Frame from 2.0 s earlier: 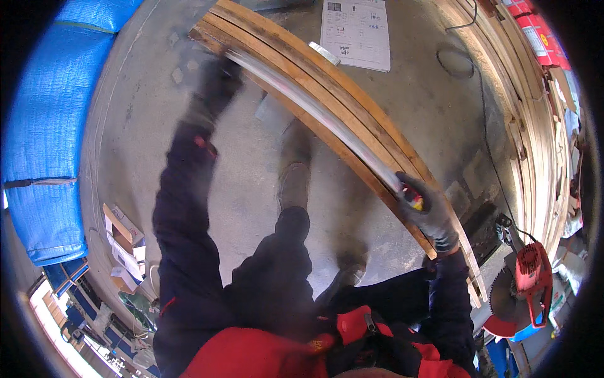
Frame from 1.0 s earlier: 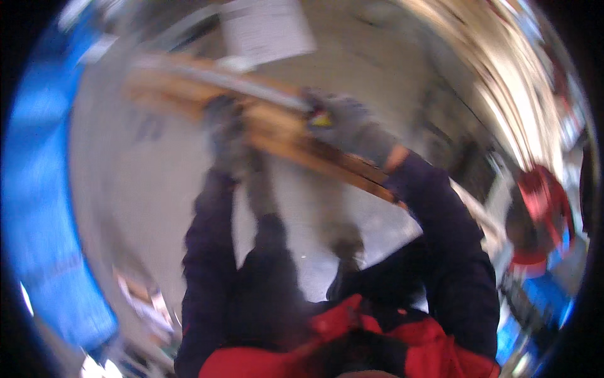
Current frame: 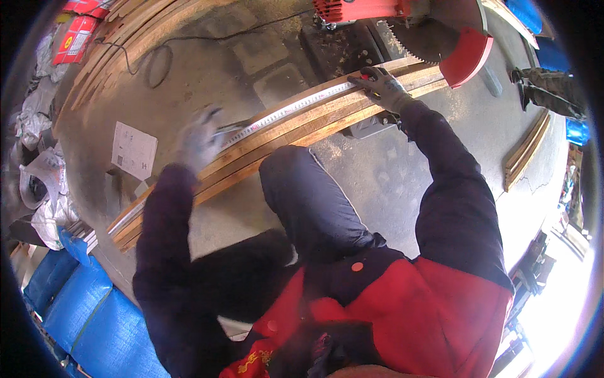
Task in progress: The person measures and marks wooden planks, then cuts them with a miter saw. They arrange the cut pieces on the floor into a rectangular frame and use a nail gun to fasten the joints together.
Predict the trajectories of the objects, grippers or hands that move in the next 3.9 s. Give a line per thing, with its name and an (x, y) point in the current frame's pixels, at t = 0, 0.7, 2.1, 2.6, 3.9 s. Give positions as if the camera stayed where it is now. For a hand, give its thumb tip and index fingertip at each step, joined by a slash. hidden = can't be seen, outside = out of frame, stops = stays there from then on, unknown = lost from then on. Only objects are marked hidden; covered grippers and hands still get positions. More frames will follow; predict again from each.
red tape measure: (368, 78) (365, 76) (371, 78) (353, 94) (353, 94)
black marker pen: (229, 127) (291, 148) (323, 118) (323, 115) (333, 131)
left hand: (219, 135)/(220, 115) (280, 140)/(289, 120) (314, 124)/(317, 97) (316, 121)/(317, 98) (315, 127)/(318, 104)
right hand: (364, 93)/(348, 79) (368, 94)/(349, 78) (368, 92)/(356, 75) (341, 127)/(331, 99) (322, 137)/(318, 129)

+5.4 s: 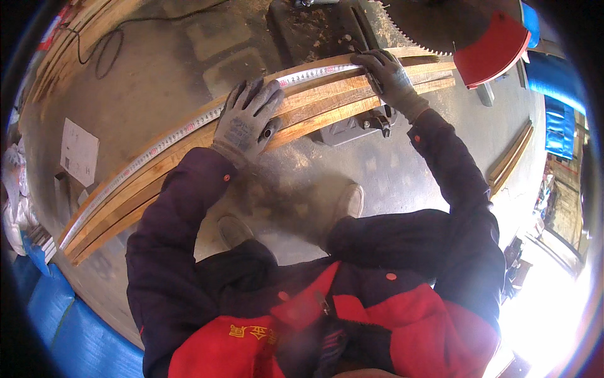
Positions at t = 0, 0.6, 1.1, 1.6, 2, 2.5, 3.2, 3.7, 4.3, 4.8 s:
red tape measure: (371, 64) (367, 65) (383, 68) (383, 68) (383, 68) (383, 68) (383, 68) (383, 68) (383, 68) (376, 65)
black marker pen: (375, 83) (370, 81) (342, 79) (334, 83) (331, 84) (332, 85) (329, 80) (309, 123) (285, 137) (279, 140)
left hand: (275, 121)/(280, 92) (276, 122)/(280, 93) (279, 124)/(279, 90) (280, 123)/(278, 88) (278, 124)/(279, 89) (276, 124)/(278, 90) (277, 123)/(278, 90) (269, 125)/(278, 89) (269, 127)/(277, 90) (262, 115)/(265, 85)
right hand: (366, 75)/(356, 63) (351, 75)/(345, 57) (329, 80)/(323, 65) (322, 88)/(317, 76) (318, 88)/(314, 76) (318, 89)/(315, 80) (315, 84)/(315, 74) (303, 133)/(291, 120) (274, 149)/(271, 132) (369, 76)/(361, 50)

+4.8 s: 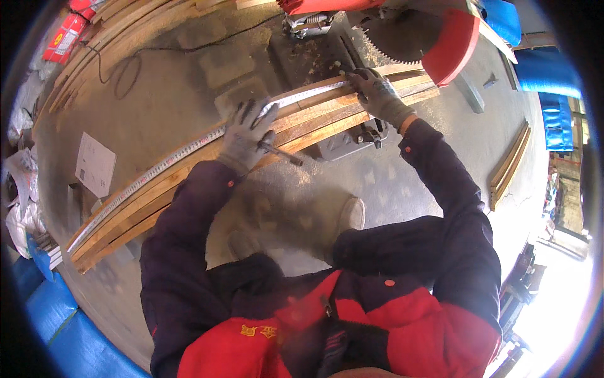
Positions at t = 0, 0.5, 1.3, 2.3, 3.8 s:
red tape measure: (361, 83) (330, 133) (322, 131) (350, 102) (171, 114)
black marker pen: (281, 154) (165, 213) (180, 218) (160, 231) (168, 106)
left hand: (266, 133)/(268, 106) (149, 207)/(147, 183) (174, 231)/(180, 226) (152, 236)/(157, 216) (156, 119)/(154, 113)
right hand: (357, 95)/(348, 72) (330, 146)/(310, 116) (317, 138)/(311, 126) (345, 107)/(338, 95) (202, 162)/(202, 135)

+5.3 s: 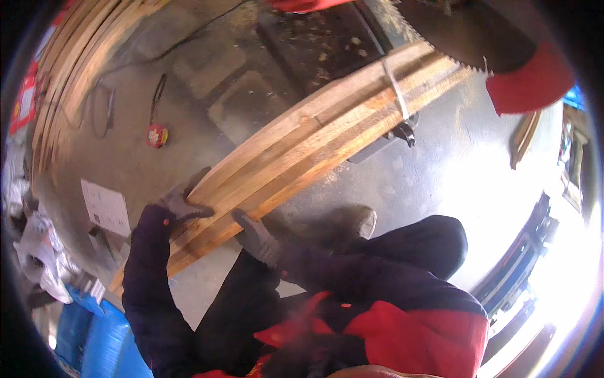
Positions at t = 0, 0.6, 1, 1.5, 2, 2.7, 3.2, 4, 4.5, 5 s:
bundle of wooden planks: (274, 163) (275, 142) (286, 134) (285, 141) (276, 142) (278, 143) (284, 138) (268, 150) (272, 145) (275, 141)
red miter saw: (462, 28) (462, 28) (462, 28) (462, 28) (462, 28) (462, 28) (462, 28) (420, 30) (376, 36) (382, 24)
left hand: (211, 217)/(209, 172) (235, 171)/(222, 155) (249, 156)/(233, 142) (252, 161)/(235, 154) (248, 154)/(244, 128) (251, 152)/(246, 128) (251, 150)/(245, 129) (224, 195)/(198, 136) (220, 185)/(203, 148) (264, 124)/(260, 105)
right hand: (236, 217)/(231, 208) (267, 175)/(263, 162) (284, 161)/(277, 150) (280, 170)/(271, 155) (277, 164)/(267, 150) (280, 165)/(273, 151) (282, 161)/(272, 148) unknown

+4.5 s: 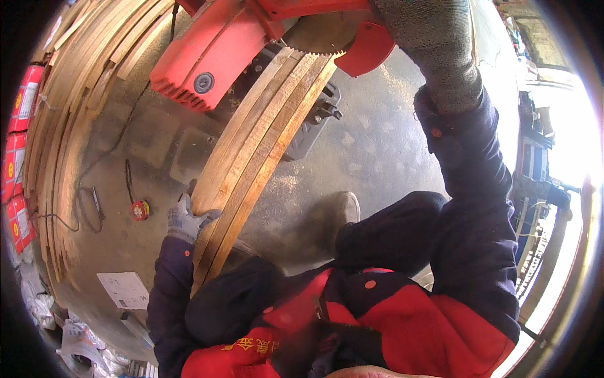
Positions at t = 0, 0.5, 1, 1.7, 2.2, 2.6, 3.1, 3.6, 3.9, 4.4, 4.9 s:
bundle of wooden planks: (245, 161) (246, 155) (247, 151) (242, 160) (247, 155) (247, 157) (244, 156) (246, 152) (245, 152) (244, 163) (235, 176)
red miter saw: (274, 33) (269, 22) (269, 22) (269, 22) (273, 30) (280, 35) (269, 22) (269, 22) (269, 22) (269, 22) (270, 26)
left hand: (216, 210)/(191, 190) (230, 143)/(222, 134) (237, 151)/(228, 139) (238, 145)/(231, 140) (245, 139)/(227, 137) (242, 141)/(227, 136) (240, 155)/(223, 144) (242, 156)/(225, 148) (245, 151)/(230, 146) (244, 151)/(219, 138) (248, 226)/(201, 189)
right hand: outside (274, 158)/(270, 157) (269, 154)/(256, 150) (255, 161)/(255, 164) outside outside (272, 155)/(253, 150) (267, 158)/(254, 153) (268, 158)/(255, 153) (269, 170)/(271, 174) outside

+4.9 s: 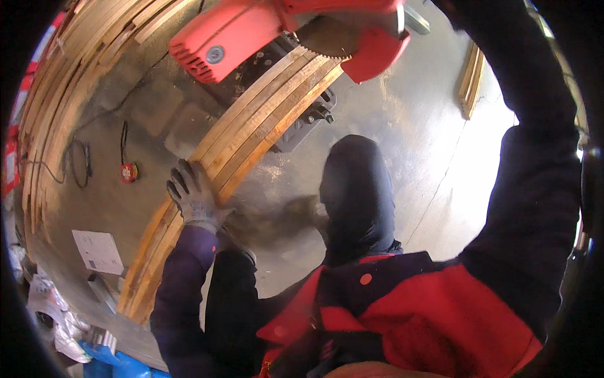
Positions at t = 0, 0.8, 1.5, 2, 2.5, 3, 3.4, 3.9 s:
red miter saw: (293, 28) (298, 21) (302, 42) (292, 42) (301, 36) (303, 39) (301, 43) (305, 45)
left hand: (229, 205)/(193, 161) (227, 191)/(191, 159) (223, 190)/(190, 160) (226, 190)/(190, 157) (230, 184)/(193, 154) unknown
right hand: outside outside (321, 34)/(330, 33) (322, 32)/(324, 36) (319, 28)/(329, 36) (330, 43)/(337, 49) (330, 47)/(339, 53) (328, 55)/(339, 55)

